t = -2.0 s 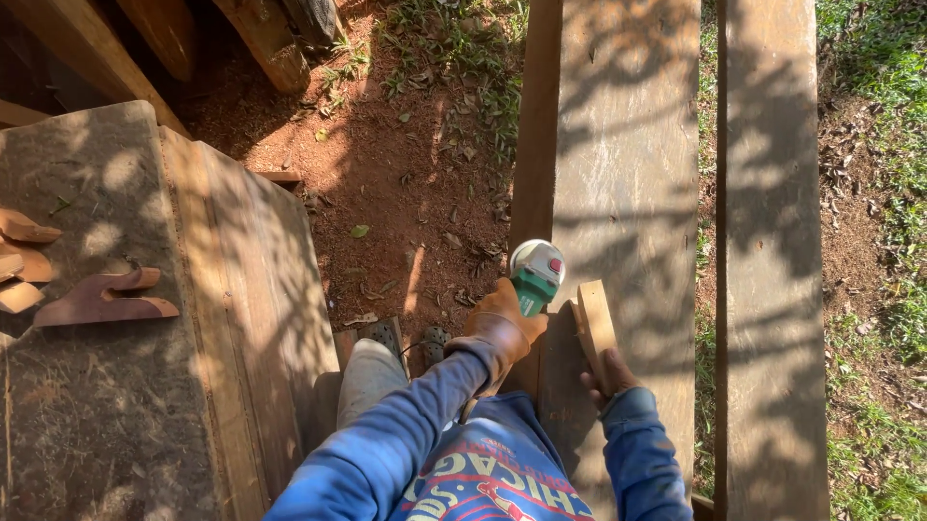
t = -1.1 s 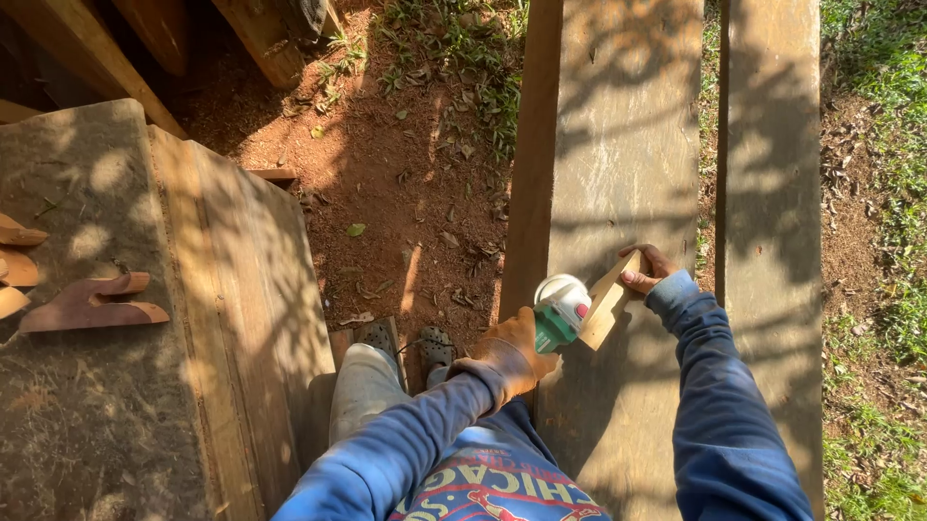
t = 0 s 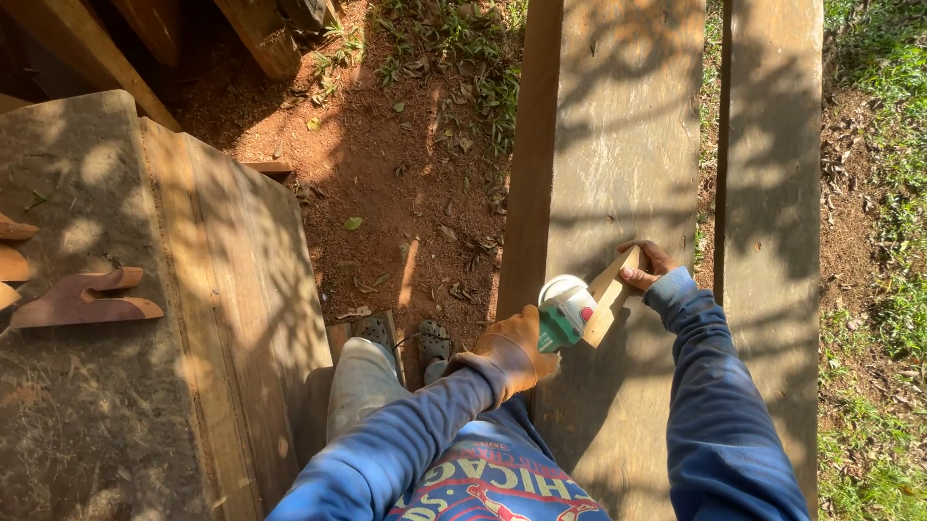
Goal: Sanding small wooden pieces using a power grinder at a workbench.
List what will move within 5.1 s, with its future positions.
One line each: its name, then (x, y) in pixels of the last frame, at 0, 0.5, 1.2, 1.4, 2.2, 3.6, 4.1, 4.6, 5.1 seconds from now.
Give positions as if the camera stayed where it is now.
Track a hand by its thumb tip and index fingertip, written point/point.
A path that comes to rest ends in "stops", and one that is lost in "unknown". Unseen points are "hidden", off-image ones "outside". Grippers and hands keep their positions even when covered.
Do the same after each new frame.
green angle grinder: (559, 320) (498, 304) (535, 285) (560, 283) (559, 280) (529, 276) (527, 273) (554, 272) (519, 268)
pale forked wooden piece: (611, 297) (621, 302) (606, 286) (613, 287) (608, 285) (597, 267) stops
left hand: (550, 358)/(534, 331) (503, 342)/(477, 322) (538, 323)/(513, 301) (557, 324)/(533, 298) (558, 319)/(530, 296) (556, 304)/(523, 294) (559, 297)/(522, 288) (562, 308)/(532, 288) (535, 283)/(524, 284)
right hand: (616, 271)/(619, 244) (653, 293)/(641, 273) (601, 301)/(624, 278) (598, 300)/(625, 277) (596, 296)/(624, 275) (601, 299)/(614, 258) (600, 285)/(614, 258) stops

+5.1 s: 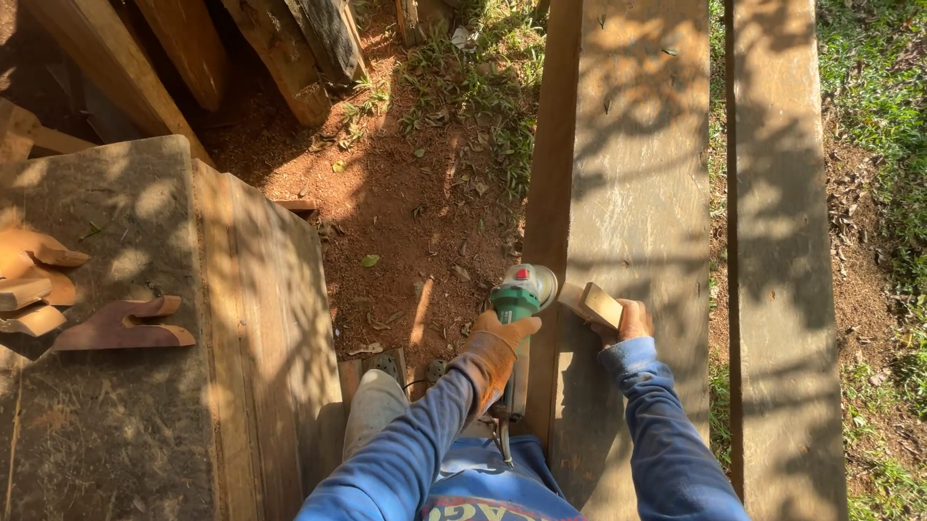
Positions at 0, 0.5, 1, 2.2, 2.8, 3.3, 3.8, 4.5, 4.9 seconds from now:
green angle grinder: (517, 305) (520, 307) (518, 307) (536, 302) (526, 306) (533, 302) (491, 318) (481, 321) (502, 323)
pale forked wooden piece: (595, 305) (595, 306) (592, 306) (589, 306) (590, 303) (597, 305) (590, 307) (581, 342) (586, 339)
left hand: (533, 321)/(522, 321) (532, 322)/(528, 331) (531, 321)/(521, 329) (543, 342)/(513, 320) (547, 337)/(515, 321) (557, 330)/(525, 313) (516, 332)/(492, 335) (492, 345)/(484, 339) (512, 356)/(501, 341)
right hand: (597, 326)/(614, 299) (597, 327)/(612, 299) (596, 328)/(610, 299) (595, 330)/(607, 298) (595, 331)/(609, 297) (598, 325)/(614, 297) (590, 321)/(615, 293) (577, 371)/(584, 347) (567, 373)/(590, 343)

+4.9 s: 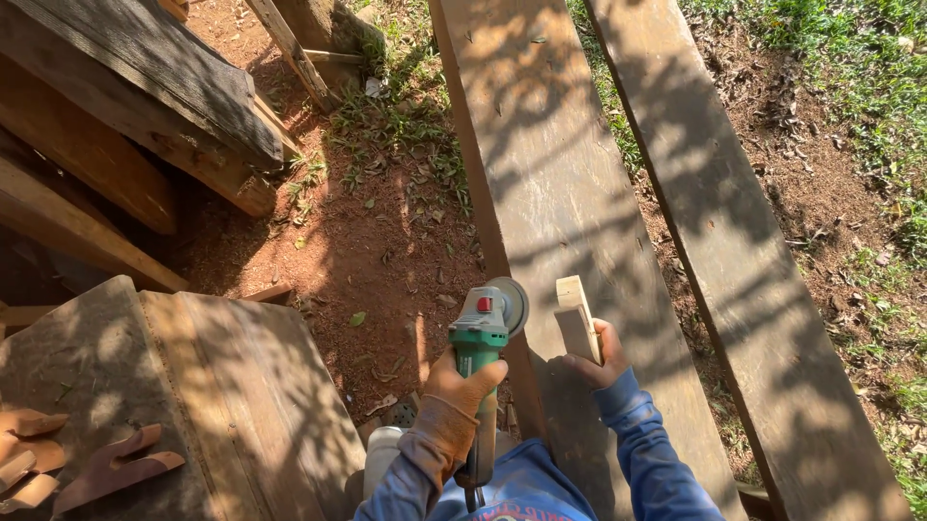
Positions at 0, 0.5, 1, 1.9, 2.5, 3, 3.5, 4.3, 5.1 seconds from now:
green angle grinder: (479, 339) (505, 346) (507, 345) (480, 347) (508, 333) (488, 330) (510, 326) (501, 332) (500, 329)
pale forked wooden piece: (577, 320) (568, 318) (564, 322) (571, 331) (574, 313) (574, 305) (574, 298) stops
left hand: (497, 367)/(487, 355) (527, 378)/(508, 354) (527, 377)/(502, 355) (498, 375)/(488, 362) (526, 365)/(496, 354) (509, 359)/(484, 353) (526, 353)/(501, 343) stops
right hand: (568, 359)/(583, 322) (555, 357)/(576, 321) (552, 358)/(571, 324) (567, 370)/(583, 318) (578, 329)/(582, 297) (585, 322)/(588, 290) (581, 314)/(583, 280) stops

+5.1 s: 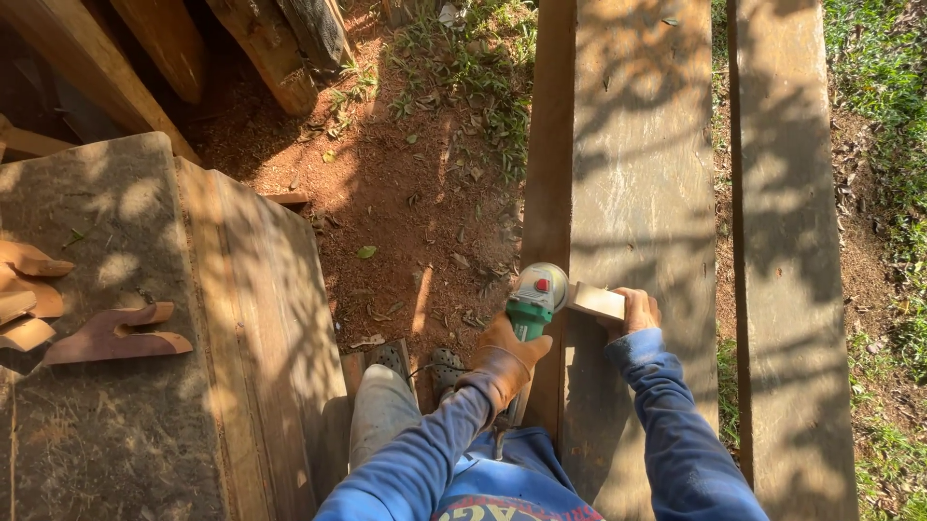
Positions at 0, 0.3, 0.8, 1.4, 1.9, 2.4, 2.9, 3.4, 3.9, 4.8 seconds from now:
green angle grinder: (530, 311) (527, 310) (543, 312) (526, 309) (508, 308) (516, 310) (533, 309) (543, 309) (530, 310) (525, 309)
left hand: (554, 340)/(526, 330) (554, 337)/(526, 328) (557, 343)/(532, 329) (559, 330)/(531, 328) (528, 317)/(520, 336) (530, 326)/(530, 351) (566, 337)/(531, 327) (563, 340)/(535, 329) (561, 330)/(532, 326) (541, 329)/(532, 332)

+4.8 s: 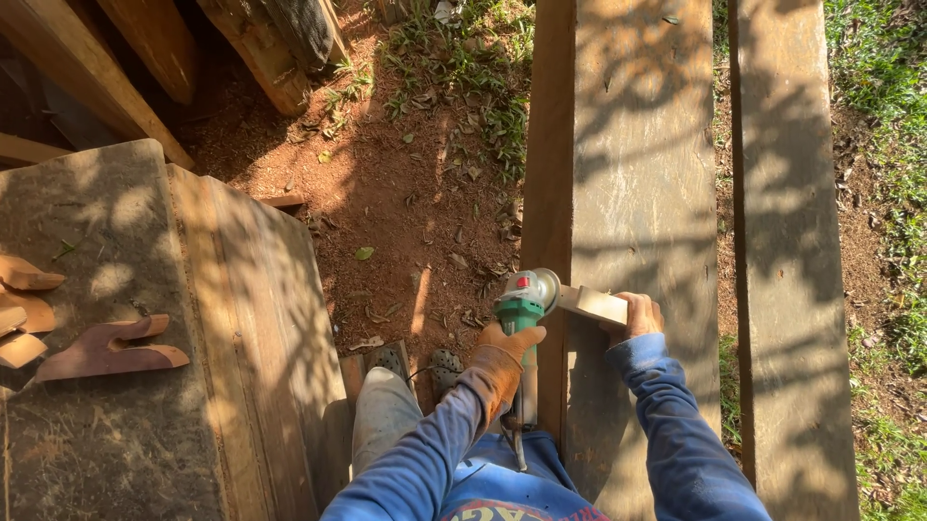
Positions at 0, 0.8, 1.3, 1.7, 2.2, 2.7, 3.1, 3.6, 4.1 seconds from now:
green angle grinder: (520, 311) (463, 342) (444, 343) (441, 340) (440, 341) (445, 340) (444, 342) (495, 329) (556, 330)
pale forked wooden piece: (594, 305) (588, 306) (596, 332) (611, 332) (587, 336) (585, 340) (582, 352) (557, 310) (564, 324)
left hand: (537, 331)/(527, 333) (475, 352)/(473, 358) (455, 358)/(450, 366) (451, 358)/(447, 362) (456, 359)/(451, 362) (457, 358)/(451, 365) (456, 360)/(451, 369) (514, 363)/(496, 348) (564, 368)/(538, 344)
right hand: (604, 324)/(617, 295) (590, 337)/(600, 308) (575, 374)/(617, 333) (598, 375)/(641, 338) (561, 370)/(608, 337) (576, 361)/(564, 393) (590, 363)/(599, 310) (571, 339)/(581, 308) (558, 343)/(573, 310)

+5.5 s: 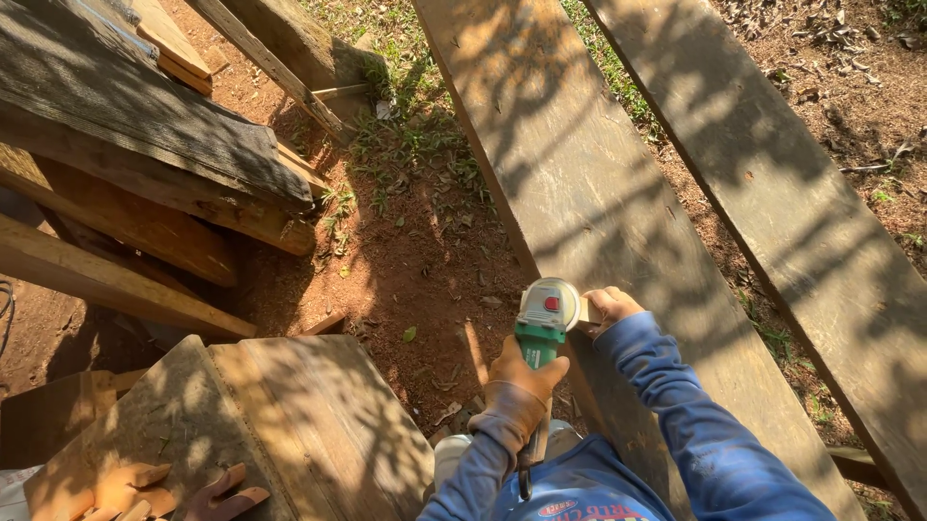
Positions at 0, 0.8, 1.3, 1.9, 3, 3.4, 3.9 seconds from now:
green angle grinder: (540, 331) (522, 333) (535, 328) (519, 322) (520, 323) (534, 331) (527, 327)
left hand: (562, 361)/(540, 346) (545, 354)/(536, 346) (573, 344)/(547, 338) (559, 340)/(520, 339) (557, 344)/(534, 338) (555, 353)/(546, 345) (552, 348)/(532, 339)

